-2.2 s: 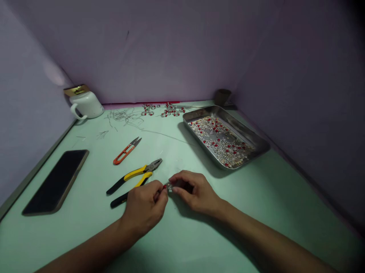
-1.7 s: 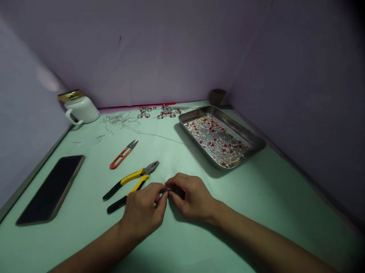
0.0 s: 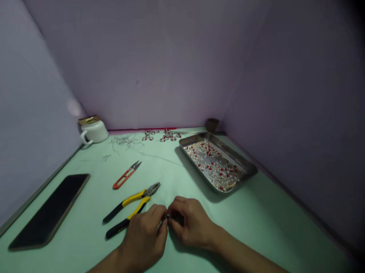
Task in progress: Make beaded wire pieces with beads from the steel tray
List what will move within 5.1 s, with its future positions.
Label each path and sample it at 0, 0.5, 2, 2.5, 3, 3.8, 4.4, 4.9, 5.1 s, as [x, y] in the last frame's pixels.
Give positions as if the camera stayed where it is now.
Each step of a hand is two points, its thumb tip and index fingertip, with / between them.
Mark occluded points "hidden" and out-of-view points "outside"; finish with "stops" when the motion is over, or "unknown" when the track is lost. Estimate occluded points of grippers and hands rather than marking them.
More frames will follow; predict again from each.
small red and silver beaded wire ring: [168, 215] [167, 217] [166, 213] [166, 213] [167, 213] [167, 213] [166, 217] [166, 213] [165, 204]
left hand: [162, 220]/[165, 223] [160, 219]/[164, 224] [165, 215]/[167, 216] [165, 215]/[166, 216] [163, 218]/[166, 219] [164, 217]/[164, 223] [162, 220]/[160, 225] [163, 214]/[163, 218] [162, 207]/[164, 211]
right hand: [174, 223]/[169, 222] [174, 221]/[170, 222] [167, 219]/[168, 213] [169, 216]/[166, 213] [169, 217]/[168, 215] [172, 216]/[167, 216] [170, 221]/[168, 222] [169, 217]/[165, 204] [170, 211]/[167, 200]

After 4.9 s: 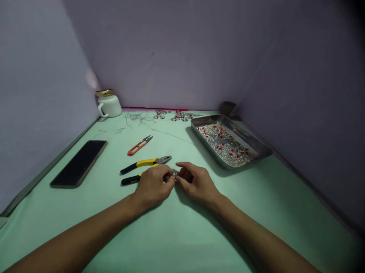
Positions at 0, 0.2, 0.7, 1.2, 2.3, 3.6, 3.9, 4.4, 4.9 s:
yellow and black pliers: [147, 165] [147, 165] [147, 165] [147, 165] [151, 165] [177, 185] [176, 185] [166, 179] [169, 183]
small red and silver beaded wire ring: [175, 175] [175, 167] [182, 170] [181, 172] [189, 167] [203, 161] [201, 161] [201, 160] [202, 159]
left hand: [172, 175]/[172, 179] [173, 168]/[174, 173] [172, 167]/[172, 164] [178, 174]/[177, 171] [139, 175]/[151, 167] [165, 217]/[177, 205] [165, 218]/[174, 205] [157, 205]/[170, 196] [150, 212]/[180, 194]
right hand: [178, 178]/[174, 168] [180, 171]/[177, 165] [183, 170]/[184, 174] [182, 173]/[182, 173] [191, 167]/[194, 164] [202, 161]/[203, 159] [201, 163]/[202, 160] [205, 158]/[200, 154] [206, 153]/[201, 153]

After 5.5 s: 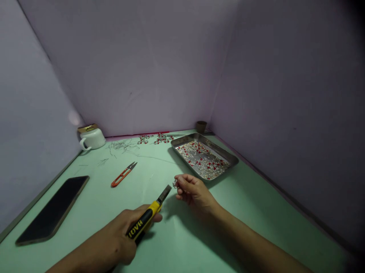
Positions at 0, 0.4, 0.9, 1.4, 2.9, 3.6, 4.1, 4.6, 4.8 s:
yellow and black pliers: [149, 214] [151, 216] [151, 216] hidden [153, 219] [156, 221] [156, 221] [153, 220] [152, 218]
small red and silver beaded wire ring: [176, 184] [177, 185] [175, 186] [174, 189] [175, 193] [174, 194] [174, 194] [176, 189] [176, 189]
left hand: [135, 245]/[155, 227] [140, 248]/[157, 229] [143, 245]/[155, 230] unknown
right hand: [177, 178]/[177, 180] [178, 177]/[177, 180] [174, 182]/[176, 184] [172, 185]/[176, 187] [172, 186]/[177, 189] [173, 186]/[176, 191] [173, 186]/[177, 190] [175, 182]/[179, 186] [175, 183]/[179, 186]

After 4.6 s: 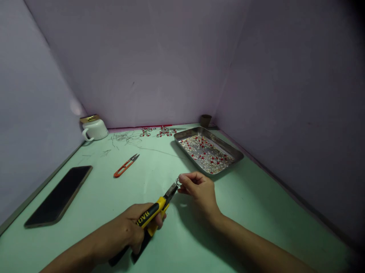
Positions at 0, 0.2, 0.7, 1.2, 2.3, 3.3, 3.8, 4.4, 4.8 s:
yellow and black pliers: [155, 210] [154, 209] [155, 210] [157, 210] [159, 210] [139, 186] [138, 181] stops
small red and silver beaded wire ring: [179, 181] [179, 182] [179, 184] [178, 184] [178, 185] [177, 179] [168, 187] [169, 190] [168, 191]
left hand: [147, 236]/[159, 224] [149, 232]/[156, 223] [146, 242]/[157, 227] [147, 244]/[155, 228] [141, 247]/[155, 228] [132, 201]/[139, 196] [144, 186]/[144, 182] [165, 190]/[167, 191] [166, 191]/[168, 194]
right hand: [178, 175]/[182, 179] [179, 175]/[182, 179] [178, 176]/[181, 180] [178, 176]/[181, 181] [178, 176]/[181, 181] [178, 173]/[179, 177] [169, 187]/[169, 184] [178, 179]/[170, 177] [169, 191]/[167, 188]

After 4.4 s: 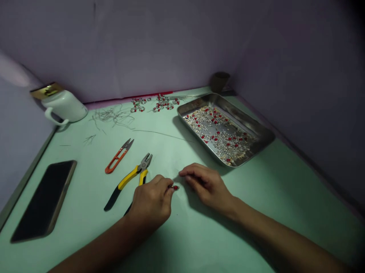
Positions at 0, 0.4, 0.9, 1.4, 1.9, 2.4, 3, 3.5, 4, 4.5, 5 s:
left hand: [170, 188]/[173, 187] [172, 189]/[174, 189] [173, 192]/[175, 194] [176, 184]/[172, 195] [177, 186]/[174, 190] [176, 184]/[173, 190] [172, 182]/[172, 193] [173, 182]/[170, 196] [178, 189]/[174, 198] [175, 191]/[175, 196] [173, 192]/[175, 198]
right hand: [187, 179]/[177, 177] [177, 192]/[172, 188] [178, 196]/[174, 194] [179, 184]/[176, 181] [178, 188]/[178, 182] [180, 184]/[176, 180] [179, 187]/[176, 181] [179, 183]/[175, 181] [176, 191]/[177, 186] [177, 191]/[174, 187] [182, 191]/[175, 189]

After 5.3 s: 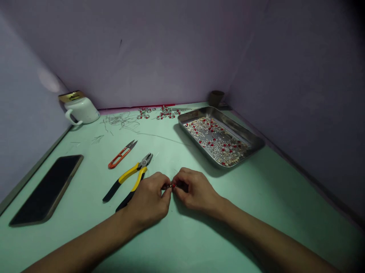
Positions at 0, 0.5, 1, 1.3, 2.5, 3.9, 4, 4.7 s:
small red and silver beaded wire ring: [172, 185] [172, 186] [172, 188] [173, 177] [173, 175] [173, 181] [172, 185] [173, 186]
left hand: [169, 188]/[170, 192] [168, 190]/[169, 194] [168, 189]/[168, 193] [168, 176]/[173, 175] [171, 180]/[172, 182] [168, 184]/[172, 187] [167, 187]/[171, 191] [171, 193]/[173, 194]
right hand: [178, 188]/[173, 189] [179, 189]/[173, 191] [181, 190]/[177, 192] [172, 182]/[175, 182] [172, 179]/[175, 179] [177, 181]/[170, 171] [176, 187]/[165, 178] [175, 187]/[171, 187]

